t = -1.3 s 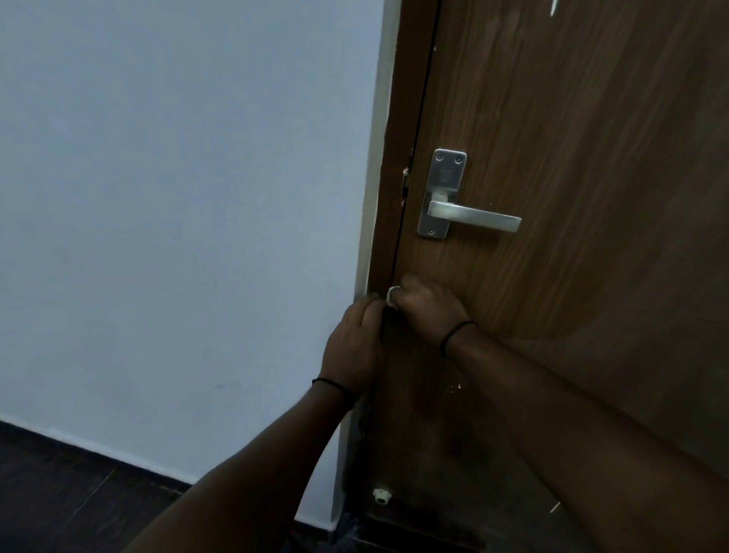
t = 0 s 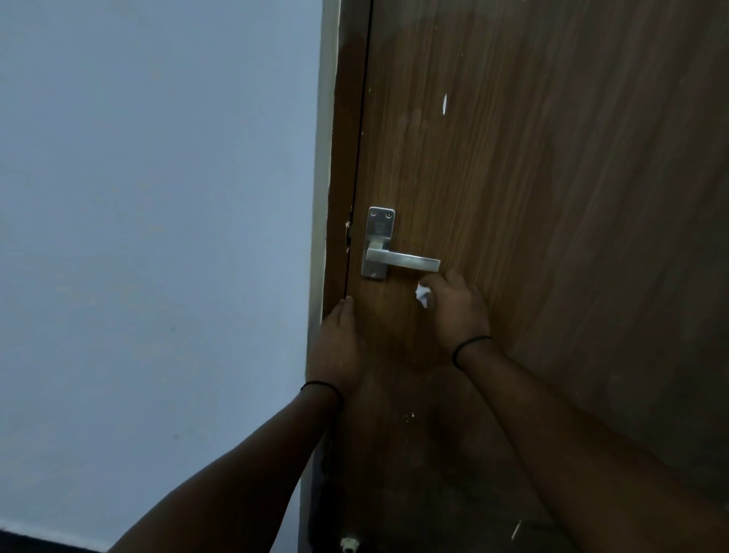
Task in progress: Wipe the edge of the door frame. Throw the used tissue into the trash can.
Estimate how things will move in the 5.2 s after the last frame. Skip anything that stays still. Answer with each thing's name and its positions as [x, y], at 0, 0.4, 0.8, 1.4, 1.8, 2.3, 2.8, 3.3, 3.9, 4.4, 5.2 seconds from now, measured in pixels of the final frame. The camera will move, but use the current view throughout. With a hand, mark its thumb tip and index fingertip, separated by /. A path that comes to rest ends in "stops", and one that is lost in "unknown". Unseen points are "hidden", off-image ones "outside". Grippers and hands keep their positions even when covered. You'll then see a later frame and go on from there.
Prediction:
crumpled white tissue: [423, 295] [380, 286] [367, 262] [450, 262] [451, 266] [452, 270] [467, 242] [489, 192] [581, 175] outside outside
left hand: [360, 327]/[348, 298] [346, 307]/[349, 293] [344, 297]/[344, 283] [377, 291]/[374, 281] [349, 279]/[348, 262] [359, 266]/[360, 251] [408, 265]/[398, 236] [418, 212]/[413, 151] [577, 96]/[603, 25] outside outside
right hand: [425, 293]/[422, 290] [384, 294]/[377, 286] [381, 268]/[370, 249] [467, 263]/[459, 259] [378, 237]/[374, 245] [463, 266]/[456, 268] [472, 257]/[475, 250] [507, 196]/[492, 181] [633, 109]/[644, 83] outside outside

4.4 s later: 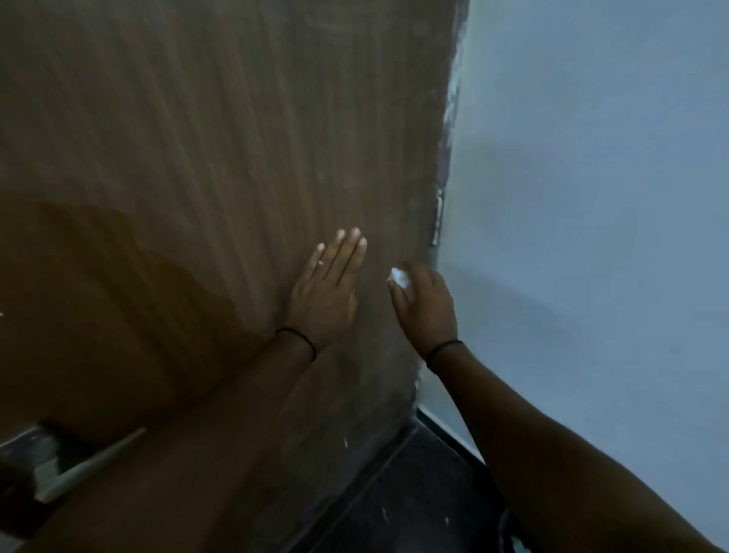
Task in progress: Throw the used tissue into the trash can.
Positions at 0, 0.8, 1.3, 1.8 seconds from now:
crumpled white tissue: [400, 277] [584, 510] outside outside
left hand: [344, 285]/[357, 238] [523, 440]/[546, 410] [527, 454]/[551, 427] [470, 362]/[481, 323]
right hand: [394, 280]/[398, 276] [582, 492]/[594, 483] [613, 499]/[624, 494] [515, 371]/[534, 357]

